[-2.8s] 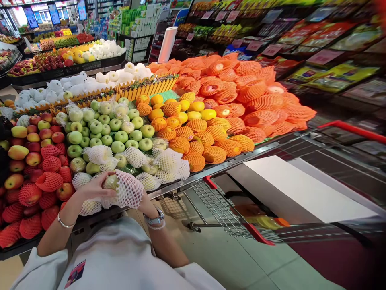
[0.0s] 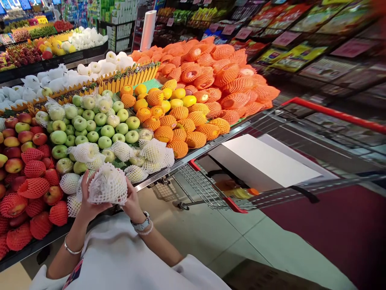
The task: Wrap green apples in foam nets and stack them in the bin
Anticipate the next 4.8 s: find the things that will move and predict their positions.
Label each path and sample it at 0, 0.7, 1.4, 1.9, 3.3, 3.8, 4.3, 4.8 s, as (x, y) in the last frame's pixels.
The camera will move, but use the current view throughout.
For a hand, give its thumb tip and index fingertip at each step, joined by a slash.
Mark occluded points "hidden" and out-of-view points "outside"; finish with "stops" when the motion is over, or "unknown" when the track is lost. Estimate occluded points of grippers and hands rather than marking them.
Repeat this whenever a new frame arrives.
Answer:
white foam net: (107, 185) (108, 191) (99, 183) (116, 179) (122, 153) stops
pale green apple: (107, 186) (107, 190) (98, 183) (116, 180) hidden hidden hidden hidden
black foam net: hidden hidden hidden hidden outside outside outside (98, 174)
left hand: (111, 202)/(86, 168) (116, 198)/(94, 180) unknown
right hand: (114, 197)/(114, 172) (113, 185)/(110, 184) (121, 190)/(109, 195) (116, 193)/(121, 168) (115, 167)/(117, 157) (115, 165)/(117, 156) (117, 166)/(118, 158) (105, 179)/(100, 161)

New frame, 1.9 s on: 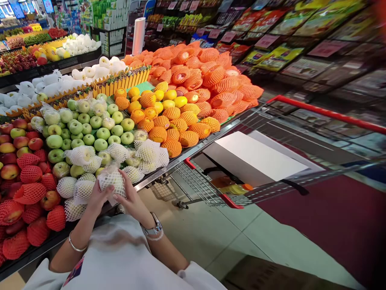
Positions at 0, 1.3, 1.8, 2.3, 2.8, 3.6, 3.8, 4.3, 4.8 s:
white foam net: (112, 181) (118, 155) stops
black foam net: hidden outside outside outside (94, 176) (109, 175) (111, 173) (104, 169) (108, 172)
left hand: (113, 183)/(108, 171) outside outside outside (86, 176)/(85, 175) (105, 172)/(101, 172) (101, 172)/(98, 172) (95, 171)/(91, 166) (103, 178)/(94, 167)
right hand: (112, 195)/(117, 169) (112, 169)/(113, 159) (111, 167)/(113, 158) (113, 168)/(115, 160) (101, 181)/(96, 164) (114, 174)/(110, 165) (116, 172)/(113, 164) (120, 170)/(117, 169) (115, 171)/(112, 178)

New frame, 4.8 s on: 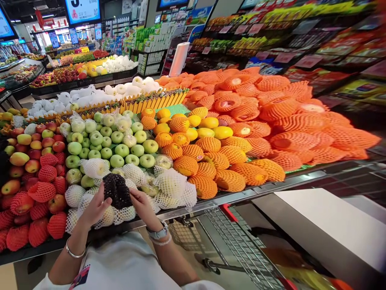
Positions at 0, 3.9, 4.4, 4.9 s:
black foam net: (116, 191) hidden (133, 206) (127, 204)
green apple: (117, 161) (119, 189) (117, 194) (123, 202)
left hand: (110, 197)/(104, 181) (116, 187)/(120, 181) (119, 197)/(122, 187) (114, 195)/(115, 187)

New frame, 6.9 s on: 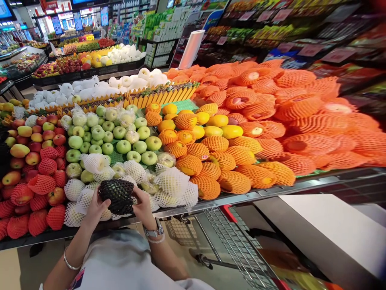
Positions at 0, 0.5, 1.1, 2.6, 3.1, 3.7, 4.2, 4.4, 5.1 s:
black foam net: (117, 196) (114, 196) (114, 195) (116, 157) stops
green apple: (117, 196) (114, 196) (114, 195) (116, 157) stops
black foam net: hidden hidden hidden (23, 179) (96, 179) (111, 185) (113, 191) (113, 198) (127, 192)
left hand: (109, 197)/(104, 182) (103, 196)/(106, 185) (110, 197)/(104, 185) (20, 173)/(13, 173) (87, 170)/(86, 168) (116, 193)/(114, 193) (105, 192)/(109, 187) (107, 201)/(109, 198) (77, 152)/(73, 146)
right hand: (120, 200)/(120, 187) (138, 194)/(126, 190) (113, 209)/(114, 183) (112, 164)/(113, 152) (104, 205)/(106, 204) (120, 187)/(115, 186) (116, 194)/(111, 199) (109, 198)/(103, 198) (126, 196)/(120, 195)

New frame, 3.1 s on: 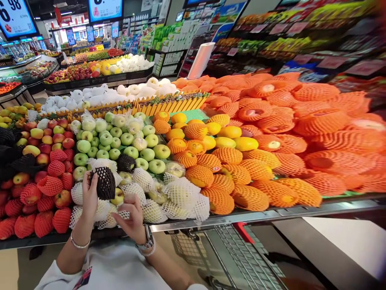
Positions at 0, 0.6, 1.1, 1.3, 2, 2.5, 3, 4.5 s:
black foam net: (104, 183) (119, 191) (121, 197) (120, 204) (134, 199) (129, 199) (125, 197) (114, 201)
green apple: (83, 146) (83, 146) (83, 146) (83, 146) (83, 146) (84, 146) (77, 150) (113, 201)
left hand: (95, 174)/(95, 172) (124, 199)/(122, 199) (113, 197)/(117, 193) (115, 206)/(117, 203) (86, 155)/(83, 149) (90, 149)/(78, 145) (69, 152)/(80, 148) (103, 196)/(104, 190)
right hand: (112, 210)/(114, 209) (129, 193)/(123, 192) (123, 200)/(118, 205) (116, 203)/(110, 203) (132, 203)/(126, 202) (130, 205)/(124, 206) (129, 203)/(124, 200) (116, 209)/(108, 209)

